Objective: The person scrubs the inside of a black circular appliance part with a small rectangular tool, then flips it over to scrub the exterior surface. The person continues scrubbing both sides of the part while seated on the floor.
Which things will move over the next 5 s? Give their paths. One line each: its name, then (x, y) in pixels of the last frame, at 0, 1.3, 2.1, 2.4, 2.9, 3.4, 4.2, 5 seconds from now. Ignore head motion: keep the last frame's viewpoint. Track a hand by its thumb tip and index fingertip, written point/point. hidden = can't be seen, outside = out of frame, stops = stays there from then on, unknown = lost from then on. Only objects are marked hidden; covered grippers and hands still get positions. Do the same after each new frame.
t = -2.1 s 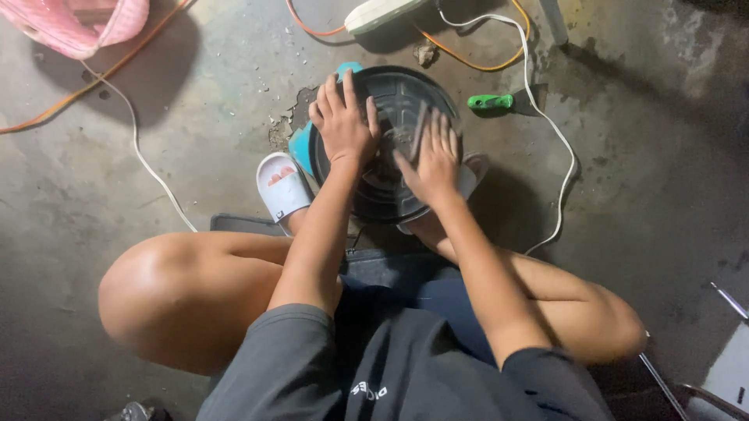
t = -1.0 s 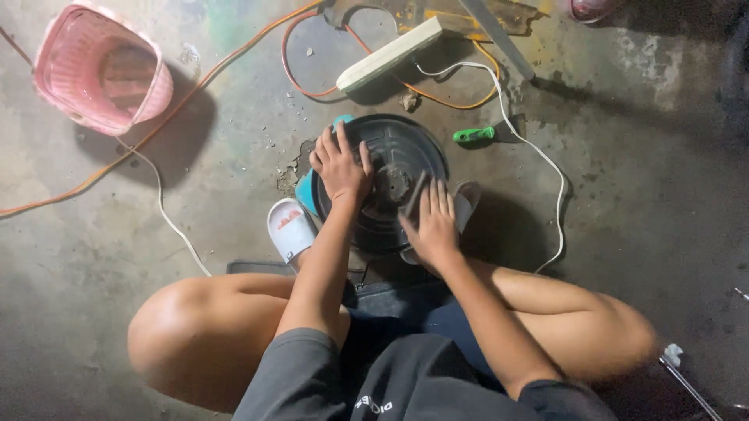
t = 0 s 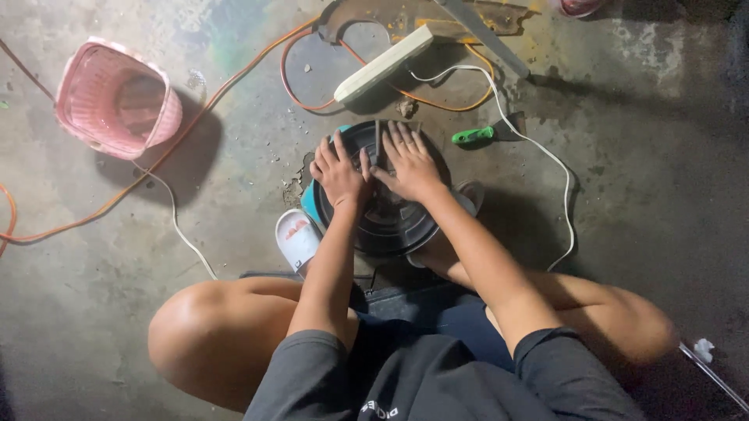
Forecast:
small dark rectangular scrubbing block: (398, 141) (405, 147) (421, 181) (424, 171) (432, 195) (433, 195) (428, 174) (403, 149)
right hand: (368, 172)/(385, 134) (376, 175)/(394, 137) (392, 208)/(410, 174) (389, 197)/(410, 161) (401, 218)/(420, 184) (405, 218)/(421, 185) (396, 201)/(414, 168) (376, 180)/(389, 143)

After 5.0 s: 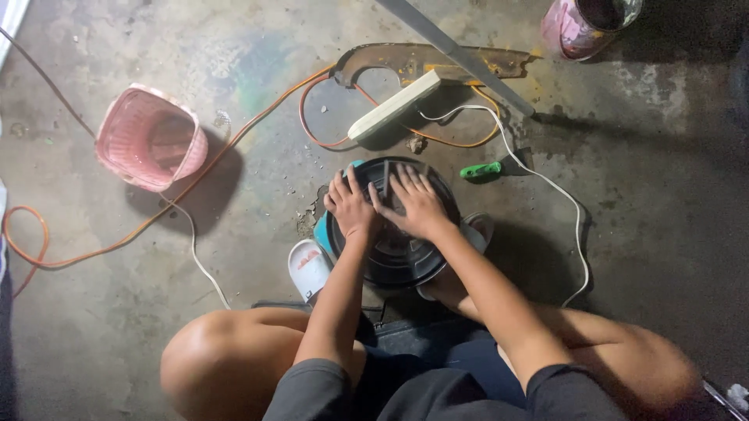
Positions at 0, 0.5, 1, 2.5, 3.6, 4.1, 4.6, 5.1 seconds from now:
small dark rectangular scrubbing block: (405, 182) (431, 237) (426, 245) (434, 234) (438, 233) (437, 238) (426, 209) (422, 195)
left hand: (371, 185)/(350, 166) (399, 186)/(393, 154) (381, 187)/(360, 161) (378, 195)/(359, 173) stops
right hand: (379, 212)/(392, 177) (402, 262)/(419, 232) (390, 264)/(413, 238) (400, 261)/(421, 219) (402, 259)/(428, 221) (402, 261)/(426, 225) (396, 230)/(416, 196) (390, 217)/(412, 183)

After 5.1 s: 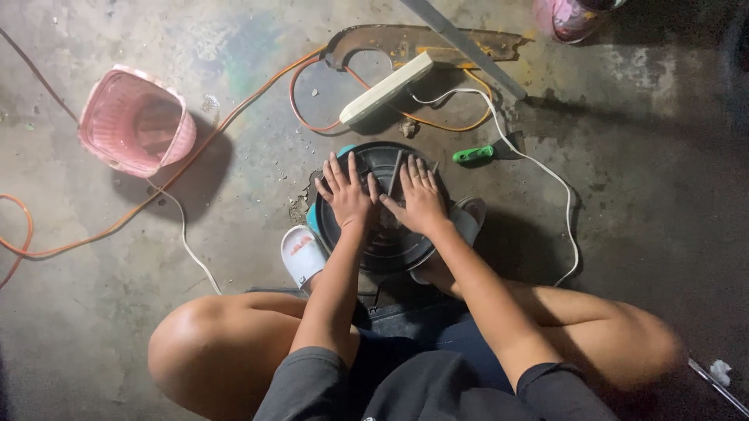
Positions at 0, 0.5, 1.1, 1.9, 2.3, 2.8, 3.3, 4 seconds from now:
small dark rectangular scrubbing block: (413, 178) (419, 188) (420, 188) (427, 209) (424, 185) (428, 189) (427, 186) (424, 178)
right hand: (380, 200)/(403, 166) (385, 207)/(411, 175) (386, 208)/(413, 175) (390, 242)/(419, 210) (390, 213)/(417, 181) (393, 215)/(423, 185) (400, 219)/(424, 182) (400, 209)/(419, 177)

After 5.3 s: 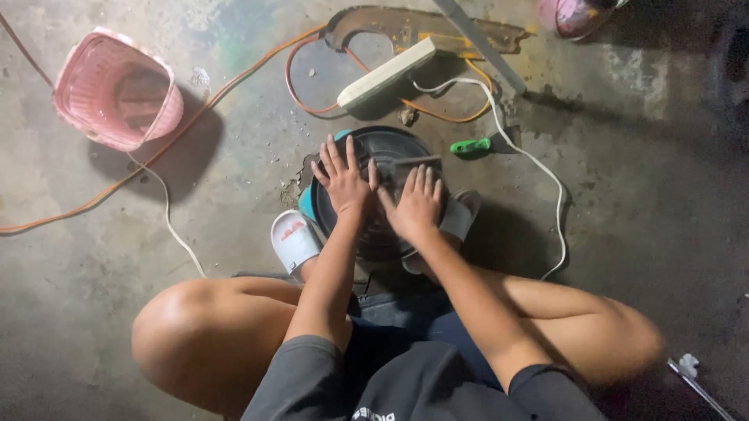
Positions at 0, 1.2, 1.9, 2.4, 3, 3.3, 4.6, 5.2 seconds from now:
small dark rectangular scrubbing block: (418, 174) (421, 211) (418, 179) (423, 206) (421, 202) (414, 165) (418, 195) (416, 194)
right hand: (378, 192)/(416, 172) (399, 237)/(416, 210) (409, 197)/(409, 167) (407, 225)/(418, 195) (386, 224)/(415, 189) (380, 191)/(410, 156) (396, 221)/(412, 186) (392, 218)/(409, 184)

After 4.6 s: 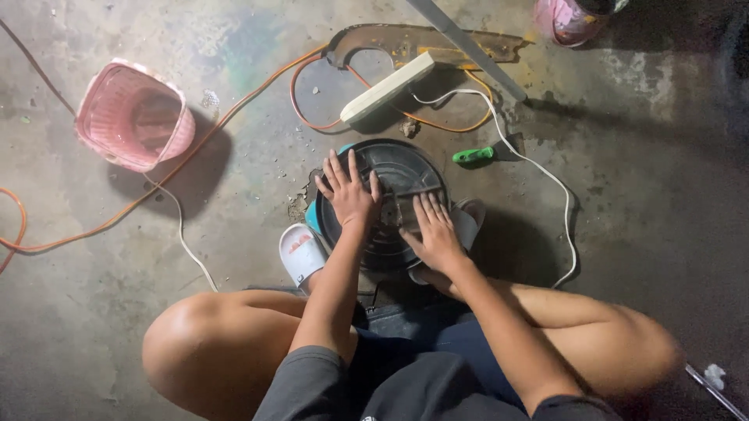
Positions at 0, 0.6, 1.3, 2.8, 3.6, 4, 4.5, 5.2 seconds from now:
small dark rectangular scrubbing block: (421, 206) (419, 205) (416, 185) (421, 185) (415, 202) (413, 199) (419, 186) (419, 207)
right hand: (400, 233)/(415, 198) (396, 229)/(412, 196) (388, 203)/(412, 174) (389, 205)/(418, 178) (384, 229)/(405, 202) (383, 223)/(404, 198) (397, 205)/(414, 181) (391, 235)/(409, 209)

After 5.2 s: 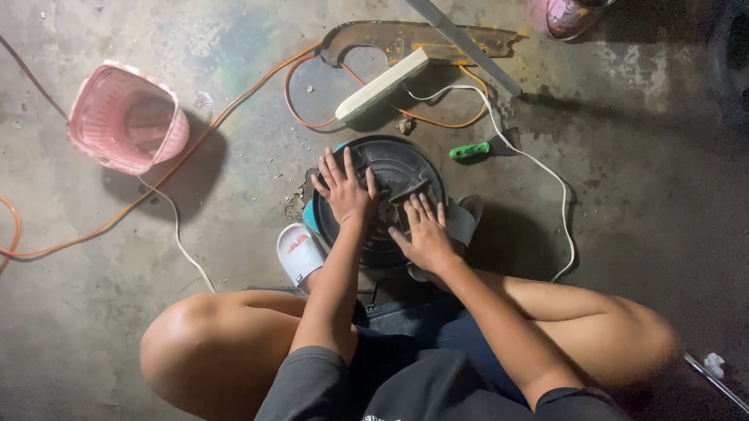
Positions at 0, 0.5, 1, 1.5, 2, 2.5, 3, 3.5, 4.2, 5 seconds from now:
small dark rectangular scrubbing block: (417, 202) (415, 185) (415, 188) (414, 193) (413, 195) (426, 219) (419, 163) (439, 219) (432, 220) (428, 181)
left hand: (370, 171)/(346, 149) (369, 169)/(346, 148) (369, 169)/(346, 147) (369, 171)/(345, 148) (369, 171)/(345, 148) (386, 172)/(368, 144) (388, 167)/(381, 139) (378, 173)/(369, 143) (375, 180)/(360, 151) (380, 181)/(361, 151)
right hand: (389, 231)/(407, 204) (394, 212)/(406, 180) (390, 216)/(405, 183) (389, 219)/(405, 189) (382, 220)/(404, 190) (398, 246)/(419, 212) (397, 193)/(410, 158) (408, 234)/(433, 214) (399, 245)/(422, 210) (402, 207)/(418, 172)

